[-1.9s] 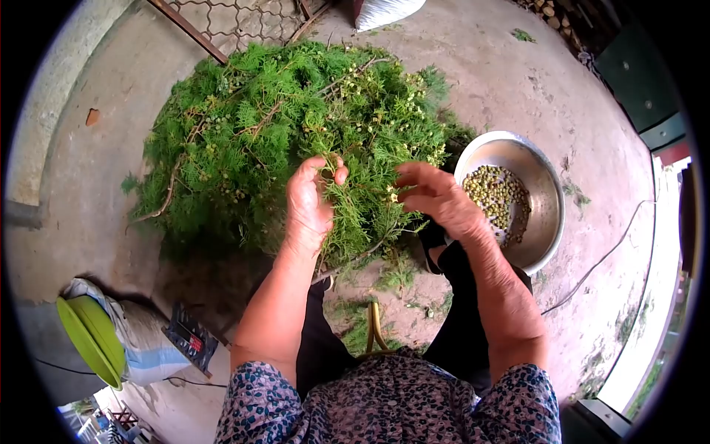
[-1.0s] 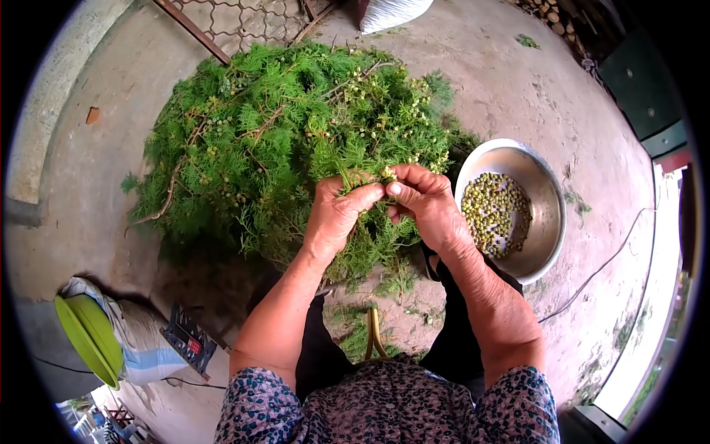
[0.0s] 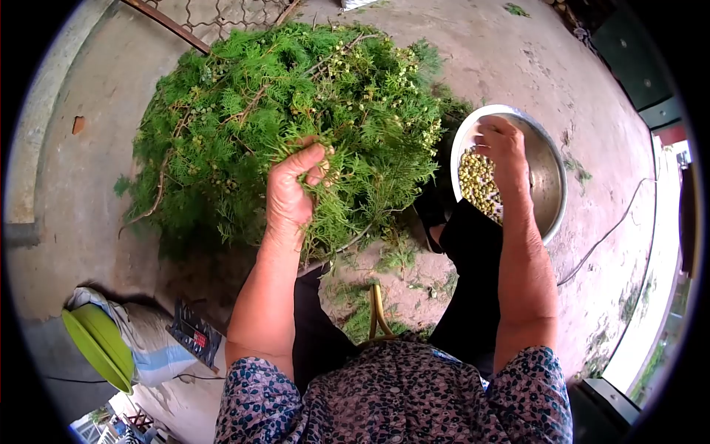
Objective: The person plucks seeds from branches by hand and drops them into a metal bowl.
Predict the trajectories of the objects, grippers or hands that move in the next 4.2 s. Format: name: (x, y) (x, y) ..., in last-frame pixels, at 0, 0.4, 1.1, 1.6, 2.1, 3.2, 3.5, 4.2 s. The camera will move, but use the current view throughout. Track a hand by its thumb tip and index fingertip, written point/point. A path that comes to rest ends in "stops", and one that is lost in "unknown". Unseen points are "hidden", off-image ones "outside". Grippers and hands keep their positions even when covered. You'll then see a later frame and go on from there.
leafy cypress branch with seed cones: (331, 198) (331, 196) (409, 147) (427, 150) (403, 153) (344, 160) (355, 168) (343, 179)
left hand: (315, 146)/(322, 142) (293, 136)/(309, 139) (266, 141)/(277, 132) (355, 155)/(367, 152) (304, 127)/(301, 124) (330, 127)/(334, 129) (338, 133)/(342, 137) (340, 132)/(346, 134)
right hand: (486, 127)/(484, 115) (394, 186)/(392, 192) (448, 98)/(439, 104) (470, 96)/(468, 96) (473, 88)/(464, 90) (358, 138)/(357, 132) (360, 129)/(352, 126) (376, 121)/(372, 114)

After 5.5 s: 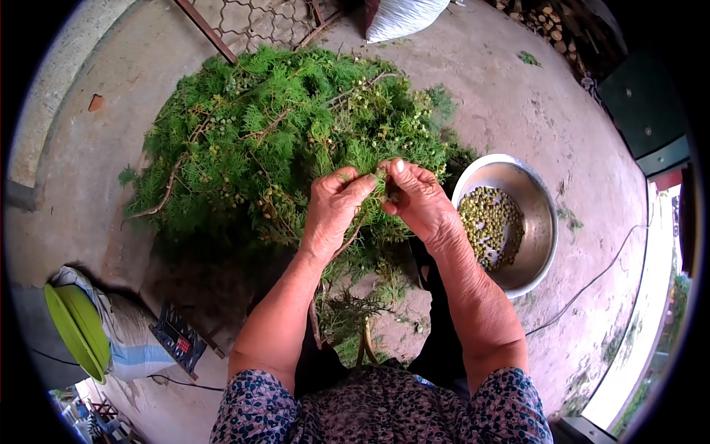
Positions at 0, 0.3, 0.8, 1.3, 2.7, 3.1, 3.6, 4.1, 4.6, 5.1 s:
leafy cypress branch with seed cones: (357, 222) (360, 230) (379, 231) (386, 231) (347, 192) (353, 190) (368, 199) stops
left hand: (373, 181)/(366, 196) (376, 191)/(361, 207) (371, 192)/(373, 191) (395, 216)/(392, 221) (332, 160)/(336, 155) (353, 173)/(347, 175) (379, 195)/(371, 176) (378, 193)/(373, 185) (380, 192)/(374, 192) (379, 192)/(375, 186)
right hand: (400, 159)/(386, 170) (391, 170)/(388, 186) (497, 167)/(488, 168) (419, 190)/(403, 206) (373, 222)/(368, 220) (410, 171)/(408, 165) (389, 177)/(388, 183) (401, 177)/(396, 168) (393, 193)/(386, 174) (390, 191)/(385, 179)

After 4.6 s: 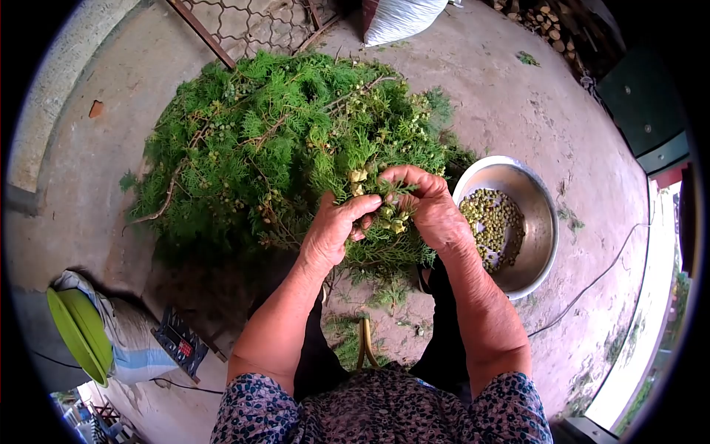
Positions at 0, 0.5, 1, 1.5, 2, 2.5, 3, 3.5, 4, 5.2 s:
leafy cypress branch with seed cones: (372, 205) (369, 205) (369, 204) (363, 198) (368, 201) (371, 207) (407, 213) (374, 184) (365, 178) (361, 167)
left hand: (375, 197)/(370, 197) (374, 197)/(370, 191) (376, 196)/(370, 186) (373, 193)/(367, 184) (370, 194)/(362, 181) (372, 199)/(371, 190) (414, 198)/(410, 186) (380, 183)/(371, 164) (368, 173)/(362, 164) (379, 165)/(367, 150)
right hand: (388, 198)/(380, 179) (385, 196)/(380, 184) (393, 184)/(386, 176) (393, 185)/(385, 179) (380, 189)/(379, 187) (395, 190)/(386, 190) (428, 195)/(422, 188) (387, 171)/(391, 175) (402, 146)/(394, 160) (399, 140)/(391, 143)

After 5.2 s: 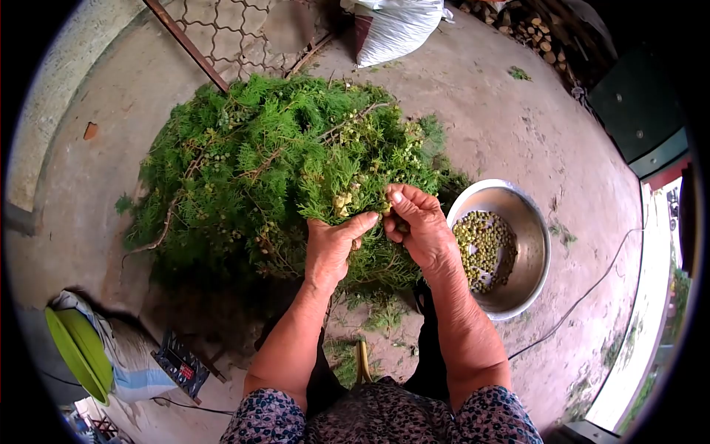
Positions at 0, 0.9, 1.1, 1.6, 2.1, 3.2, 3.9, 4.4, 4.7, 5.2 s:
leafy cypress branch with seed cones: (357, 216) (362, 218) (363, 216) (361, 215) (355, 216) (366, 217) (374, 221) (387, 229) (386, 228) (383, 233)
left hand: (374, 216)/(363, 199) (373, 213)/(374, 205) (371, 208)/(377, 205) (369, 209)/(364, 201) (361, 205)/(370, 207) (381, 211)/(374, 205) (379, 214)/(373, 204) (381, 225)/(381, 231) (385, 218)/(376, 214) (377, 222)/(366, 211)
right hand: (394, 192)/(386, 192) (398, 191)/(390, 204) (407, 187)/(396, 192) (383, 197)/(381, 200) (395, 190)/(386, 200) (381, 205)/(381, 195) (443, 170)/(435, 174) (410, 183)/(401, 181) (401, 192)/(400, 189) (458, 171)/(453, 173)

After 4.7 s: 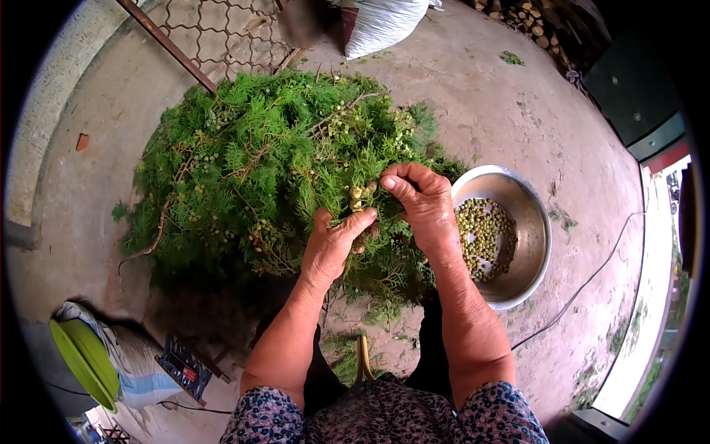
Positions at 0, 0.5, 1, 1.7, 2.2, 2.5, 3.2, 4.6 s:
leafy cypress branch with seed cones: (372, 220) (368, 226) (366, 229) (363, 233) (355, 225) (353, 229) (357, 228) (335, 352)
left hand: (368, 209)/(361, 206) (361, 215)/(350, 204) (338, 203)/(345, 200) (339, 203)/(337, 198) (318, 198)/(322, 197) (322, 200)/(324, 200) (331, 198)/(329, 199) (344, 358)/(335, 341)
right hand: (384, 182)/(384, 178) (446, 157)/(440, 159) (519, 204)/(515, 207) (507, 180)/(502, 175) (475, 235)/(471, 233) (461, 225)/(461, 223) (474, 253)/(471, 248) (361, 368)/(360, 364)

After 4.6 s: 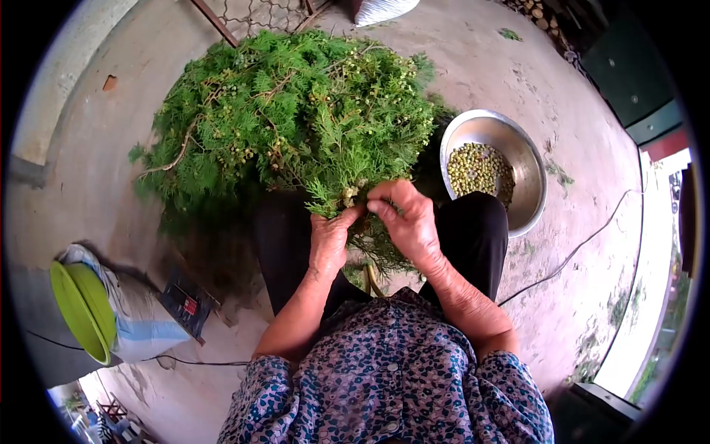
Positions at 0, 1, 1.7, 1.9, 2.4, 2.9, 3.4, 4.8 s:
leafy cypress branch with seed cones: (353, 200) (373, 215) (378, 217) (373, 217) (373, 218) (377, 221) (373, 217) (378, 222)
left hand: (361, 204)/(353, 189) (377, 214)/(378, 203) (379, 211)/(376, 206) (376, 213)/(369, 207) (379, 216)/(375, 205) (386, 224)/(387, 208) (377, 212)/(377, 206) (385, 219)/(383, 207)
right hand: (378, 205)/(378, 196) (407, 199)/(396, 204) (402, 199)/(396, 201) (397, 204)/(391, 201) (396, 209)/(389, 209) (403, 211)/(394, 211) (396, 211)/(390, 208) (401, 202)/(396, 212)

